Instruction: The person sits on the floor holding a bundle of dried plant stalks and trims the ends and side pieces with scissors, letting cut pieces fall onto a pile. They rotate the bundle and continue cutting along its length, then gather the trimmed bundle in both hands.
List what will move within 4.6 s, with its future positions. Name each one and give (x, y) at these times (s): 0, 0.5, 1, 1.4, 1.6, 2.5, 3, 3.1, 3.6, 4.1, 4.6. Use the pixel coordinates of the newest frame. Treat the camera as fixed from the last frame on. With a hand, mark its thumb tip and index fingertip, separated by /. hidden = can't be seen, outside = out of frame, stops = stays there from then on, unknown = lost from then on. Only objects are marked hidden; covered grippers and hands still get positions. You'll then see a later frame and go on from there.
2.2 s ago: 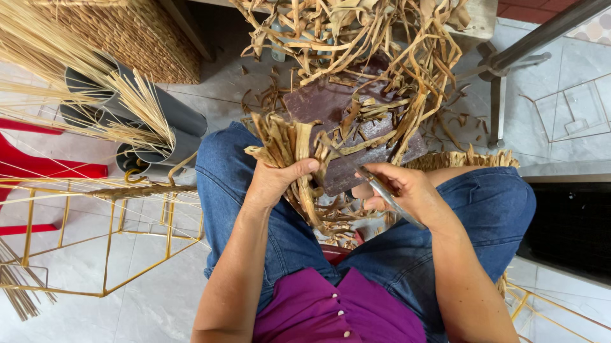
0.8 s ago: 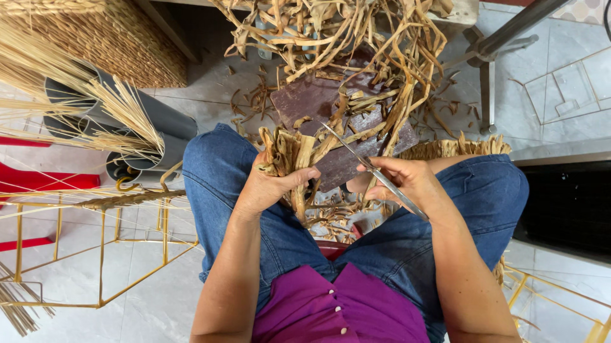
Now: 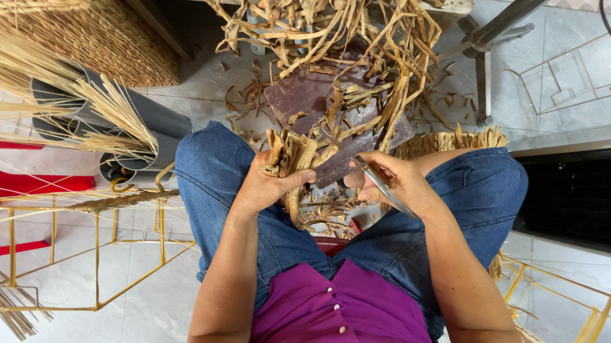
bundle of dried plant stalks: (291, 162) (238, 168) (234, 169) (232, 167) (242, 167) (291, 166) (229, 162) (221, 161) (221, 163) (229, 159) (263, 147)
metal scissors: (370, 174) (425, 154) (444, 140) (427, 134) (418, 125) (373, 172) (398, 113) (399, 107) (400, 116) (391, 109) (386, 154)
left hand: (313, 174)/(309, 158) (248, 165)/(253, 146) (241, 170)/(256, 153) (240, 169)/(253, 157) (250, 171)/(263, 157) (318, 175)/(316, 148) (236, 160)/(228, 144) (224, 163)/(217, 145) (223, 162)/(216, 143) (235, 157)/(230, 138) (285, 149)/(274, 129)
right hand: (360, 197)/(357, 160) (416, 190)/(427, 144) (435, 168)/(461, 135) (412, 153)/(437, 127) (404, 143)/(428, 121) (390, 196)/(368, 186) (396, 117)/(387, 123) (397, 111)/(389, 117) (403, 120)/(389, 127) (386, 116)/(381, 121) (371, 175)/(376, 136)

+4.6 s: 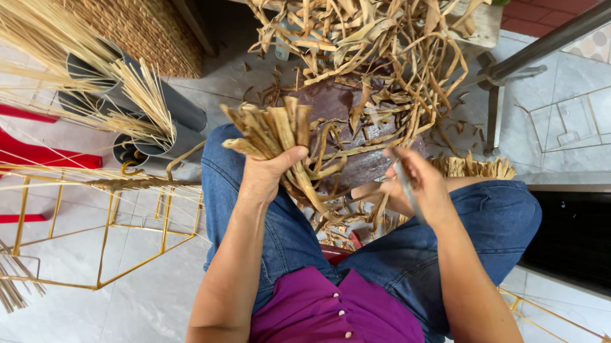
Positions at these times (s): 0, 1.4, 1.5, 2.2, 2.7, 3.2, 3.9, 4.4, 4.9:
bundle of dried plant stalks: (281, 148) (297, 165) (285, 161) (260, 160) (285, 155) (309, 162) (302, 144) (311, 152) (306, 154)
metal scissors: (399, 170) (392, 180) (418, 171) (425, 187) (424, 168) (380, 175) (402, 196) (392, 177) (409, 180)
left hand: (302, 152)/(293, 131) (318, 181)/(321, 158) (304, 175)/(306, 151) (271, 169)/(280, 156) (308, 164)/(307, 137) (337, 173)/(342, 145) (326, 151)/(321, 137) (334, 165)/(330, 151) (327, 166)/(321, 145)
right hand: (381, 188)/(391, 151) (384, 210)/(383, 184) (403, 193)/(407, 167) (421, 206)/(434, 186) (433, 187)/(418, 180) (391, 183)/(373, 189) (393, 223)/(397, 184) (382, 208)/(394, 168) (389, 197)/(403, 171)

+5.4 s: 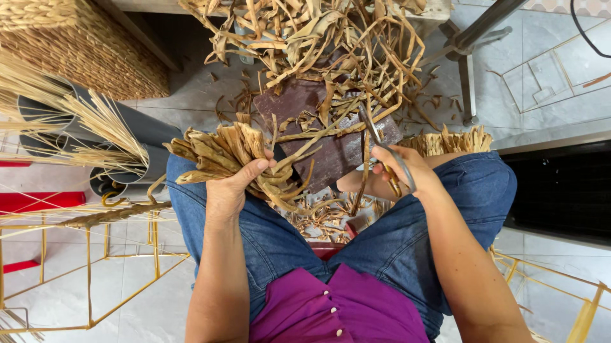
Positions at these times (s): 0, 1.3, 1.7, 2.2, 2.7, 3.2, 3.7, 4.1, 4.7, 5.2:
bundle of dried plant stalks: (241, 160) (224, 162) (227, 158) (243, 159) (301, 163) (296, 167) (301, 169) (286, 147) (287, 148) (292, 155)
metal scissors: (380, 145) (397, 169) (423, 150) (417, 137) (359, 171) (358, 163) (357, 165) (364, 189) (384, 165) (384, 160)
left hand: (265, 162)/(255, 140) (237, 165)/(233, 143) (246, 158)/(240, 141) (267, 166)/(260, 141) (326, 174)/(322, 140) (318, 177)/(318, 145) (322, 176)/(323, 154) (311, 153)/(306, 144) (310, 157)/(307, 149) (315, 163)/(307, 149)
right hand: (376, 150)/(374, 157) (392, 182)/(411, 169) (430, 169)/(420, 160) (442, 149)/(408, 152) (371, 173)/(353, 184) (378, 167)/(357, 183) (377, 169)/(353, 185) (364, 208)/(358, 191) (371, 194)/(388, 151) (373, 191)/(389, 160)

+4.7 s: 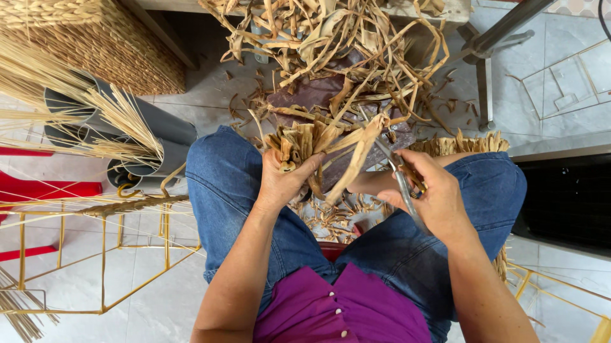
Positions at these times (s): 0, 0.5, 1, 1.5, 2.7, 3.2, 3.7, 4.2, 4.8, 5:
bundle of dried plant stalks: (298, 147) (302, 154) (249, 158) (251, 159) (222, 163) (290, 159) (291, 154) (328, 180) (321, 180) (313, 178)
metal scissors: (394, 167) (394, 162) (394, 142) (376, 119) (348, 159) (352, 179) (376, 198) (397, 158) (386, 159) (393, 158)
left hand: (321, 156)/(317, 148) (325, 163)/(318, 148) (276, 157)/(266, 142) (277, 159)/(268, 143) (227, 160)/(241, 156) (312, 169)/(296, 127) (312, 163)/(306, 144) (335, 196)/(339, 168) (327, 197)/(327, 173) (320, 193)/(322, 172)
right hand: (380, 196)/(399, 153) (382, 193)/(399, 162) (394, 150)/(383, 151) (369, 128)/(369, 135) (350, 155)/(341, 170) (378, 178)/(346, 198) (380, 226)/(369, 207) (396, 197)/(398, 146) (383, 191)/(389, 155) (387, 186)/(394, 159)

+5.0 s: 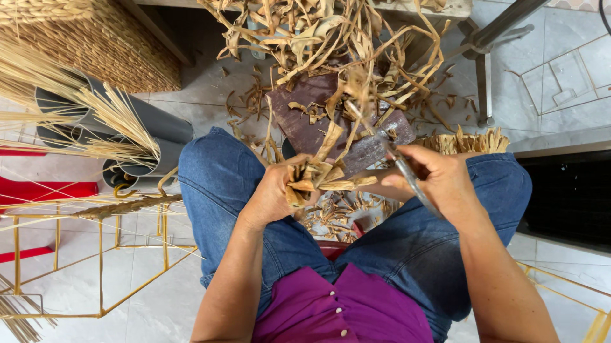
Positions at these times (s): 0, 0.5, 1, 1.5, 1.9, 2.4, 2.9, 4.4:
bundle of dried plant stalks: (313, 177) (265, 172) (245, 172) (222, 166) (234, 168) (238, 168) (257, 160) (239, 157)
metal scissors: (393, 156) (399, 137) (391, 127) (419, 149) (406, 149) (382, 168) (337, 182) (386, 164)
left hand: (320, 192)/(322, 172) (290, 184)/(292, 160) (272, 177)/(271, 146) (233, 168)/(223, 129) (247, 175)/(248, 141) (258, 173)/(252, 145) (281, 165)/(277, 135) (265, 162)/(249, 136)
right hand: (388, 185)/(394, 157) (388, 147)/(391, 150) (373, 133)/(376, 133) (405, 161)/(419, 150) (394, 154)/(405, 162) (390, 183)/(376, 182) (363, 192)/(335, 205) (381, 175)/(371, 172)

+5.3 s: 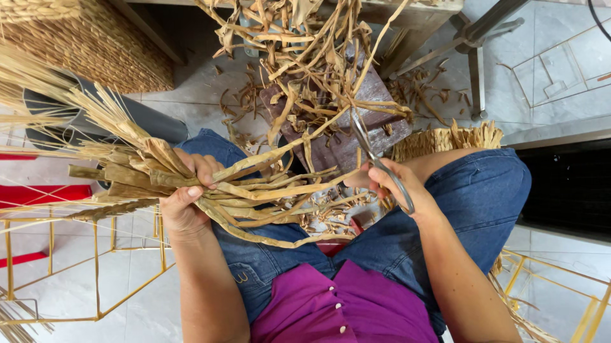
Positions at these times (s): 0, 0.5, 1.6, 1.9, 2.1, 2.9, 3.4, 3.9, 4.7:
bundle of dried plant stalks: (191, 179) (190, 174) (203, 169) (237, 155) (248, 142) (286, 130) (280, 144) (249, 148) (319, 163)
metal scissors: (370, 154) (363, 153) (402, 139) (349, 161) (342, 167) (360, 171) (421, 124) (429, 123) (388, 148)
left hand: (196, 192)/(188, 170) (204, 187)/(199, 157) (216, 175)/(217, 152) (249, 154)/(248, 129) (269, 143)/(264, 111) (307, 138)/(304, 129) (300, 154)/(296, 136) (273, 155)/(265, 136) (326, 182)/(326, 162)
right hand: (371, 170)/(363, 170) (355, 164)/(358, 169) (385, 138)/(396, 130) (346, 180)/(356, 152) (345, 187)/(350, 159) (356, 196)/(369, 165) (418, 143)/(409, 130) (407, 141)/(427, 116) (372, 174)/(385, 136)

